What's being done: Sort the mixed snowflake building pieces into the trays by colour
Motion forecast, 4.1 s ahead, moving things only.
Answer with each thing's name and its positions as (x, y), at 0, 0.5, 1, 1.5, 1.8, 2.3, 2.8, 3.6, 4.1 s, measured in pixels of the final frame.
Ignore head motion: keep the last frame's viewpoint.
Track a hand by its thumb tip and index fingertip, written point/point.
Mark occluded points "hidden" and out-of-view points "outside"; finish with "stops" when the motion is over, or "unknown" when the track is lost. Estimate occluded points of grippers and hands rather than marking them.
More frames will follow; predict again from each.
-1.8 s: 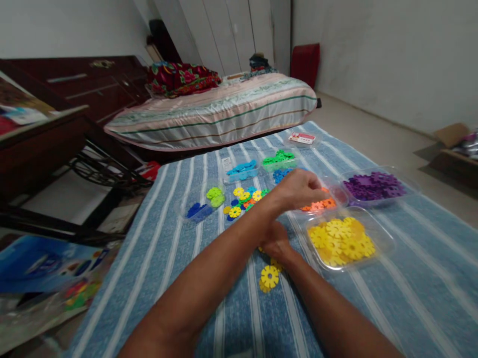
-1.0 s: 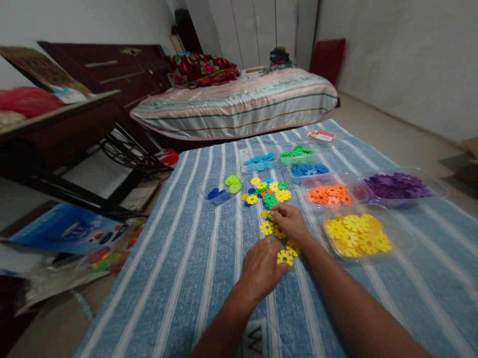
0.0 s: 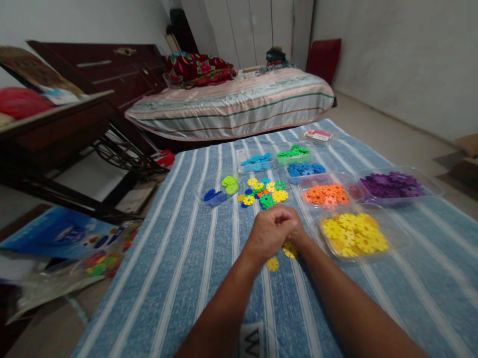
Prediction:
left hand: (297, 224)/(299, 226) (288, 252)/(287, 250) (285, 250)/(281, 253) (306, 231)/(306, 223) (272, 266)/(272, 262) (276, 262)/(272, 268) (290, 239)/(293, 241) (265, 238)/(261, 231) (254, 205)/(246, 196)
right hand: (272, 221)/(271, 220) (269, 211)/(268, 214) (269, 211)/(269, 214) (273, 211)/(274, 214) (268, 211)/(268, 214) stops

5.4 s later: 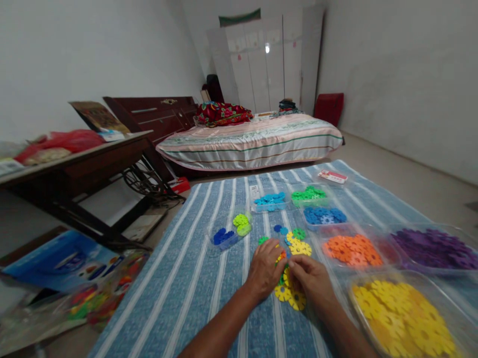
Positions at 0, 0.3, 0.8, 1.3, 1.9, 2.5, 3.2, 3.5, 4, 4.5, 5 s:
green snowflake piece: hidden hidden hidden hidden (276, 275) (273, 278) (265, 272) (266, 273) (268, 276) (297, 192) hidden
orange snowflake piece: (282, 256) hidden hidden hidden hidden hidden (262, 299) stops
left hand: (285, 260)/(286, 253) (290, 242)/(289, 234) (295, 252)/(292, 253) (287, 251)/(281, 239) (287, 280)/(282, 263) (284, 285)/(277, 263) (274, 282)/(266, 254) (275, 283)/(266, 253) (274, 282)/(270, 254) (269, 278)/(269, 260) (266, 274)/(269, 260)
right hand: (287, 262)/(287, 269) (287, 260)/(287, 269) (287, 261)/(288, 271) (287, 261)/(287, 268) (289, 265)/(288, 270) (290, 265)/(290, 269) (286, 268)/(289, 269) (283, 268)/(284, 271) (272, 272)/(273, 277) (301, 195)/(303, 197) (291, 291)/(291, 282)

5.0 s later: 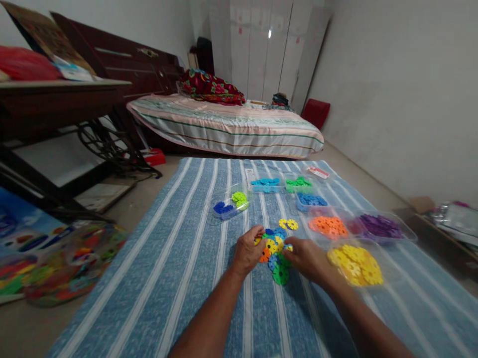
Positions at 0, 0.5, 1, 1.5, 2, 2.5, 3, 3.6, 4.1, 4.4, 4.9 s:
green snowflake piece: (283, 262) (284, 259) (280, 259) (299, 173) hidden hidden hidden hidden hidden hidden hidden
green snowflake piece: (281, 274) (281, 274) (281, 274) (281, 274) (281, 274) (283, 268) (284, 241) hidden hidden hidden hidden
small green snowflake piece: hidden hidden hidden hidden hidden hidden (282, 263) (282, 263) (280, 262) (283, 258) (288, 229)
left hand: (264, 240)/(266, 229) (271, 249)/(270, 238) (264, 237)/(267, 236) (261, 234)/(265, 235) (259, 233)/(264, 233) (259, 232)/(264, 234) (261, 233)/(261, 240) stops
right hand: (285, 251)/(283, 246) (286, 265)/(284, 260) (288, 255)/(287, 261) (303, 177)/(301, 176) (281, 265)/(278, 256) (285, 275)/(285, 268) (291, 237)/(292, 239) (284, 249)/(279, 249) (284, 269)/(280, 259) (283, 267)/(287, 265) (291, 226)/(295, 231)

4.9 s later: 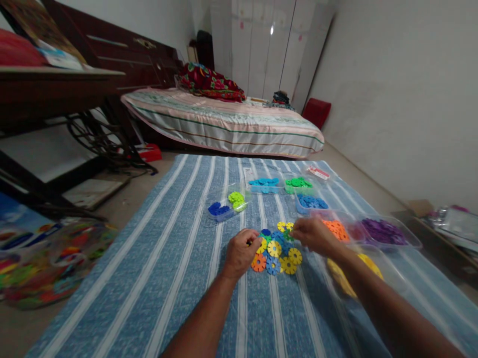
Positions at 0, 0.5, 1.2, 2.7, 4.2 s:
left hand: (259, 238)/(257, 246) (254, 241)/(253, 250) (254, 241)/(258, 242) (253, 242)/(262, 241) (253, 240)/(261, 237)
right hand: (291, 230)/(295, 235) (280, 224)/(279, 226) (266, 244)/(267, 242) (284, 212)/(282, 210) (287, 218)/(286, 216)

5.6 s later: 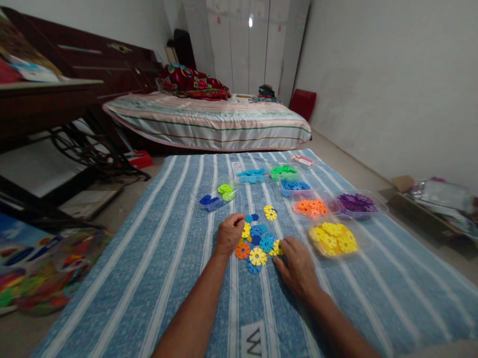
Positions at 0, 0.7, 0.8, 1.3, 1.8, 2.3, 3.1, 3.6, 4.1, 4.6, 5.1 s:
large yellow snowflake piece: (277, 247) (304, 236) (328, 237) hidden hidden hidden hidden hidden hidden hidden hidden
large yellow snowflake piece: (270, 213) (270, 213) (270, 213) (267, 213) (288, 219) (319, 229) hidden hidden hidden hidden hidden
small yellow snowflake piece: hidden hidden hidden hidden (267, 210) (267, 210) (267, 210) (268, 209) (327, 228) hidden hidden
right hand: (278, 257)/(277, 244) (308, 243)/(303, 241) (320, 236)/(316, 233) (267, 222)/(269, 218) (273, 222)/(271, 226) (312, 224)/(310, 221) (268, 224)/(267, 223) (271, 212)/(272, 218) (317, 217)/(314, 220) (269, 224)/(269, 225) (269, 225)/(269, 224)

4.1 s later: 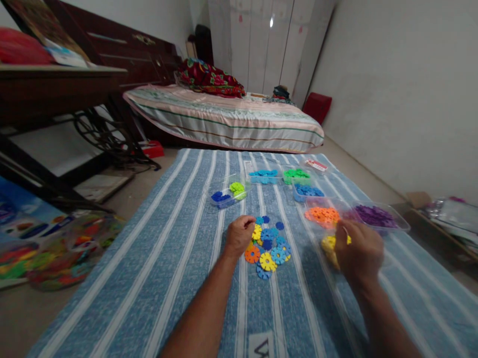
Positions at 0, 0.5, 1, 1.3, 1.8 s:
right hand: (336, 225)/(332, 228) (280, 227)/(280, 227) (279, 227)/(280, 227) (279, 223)/(279, 225) (250, 189)/(247, 193)

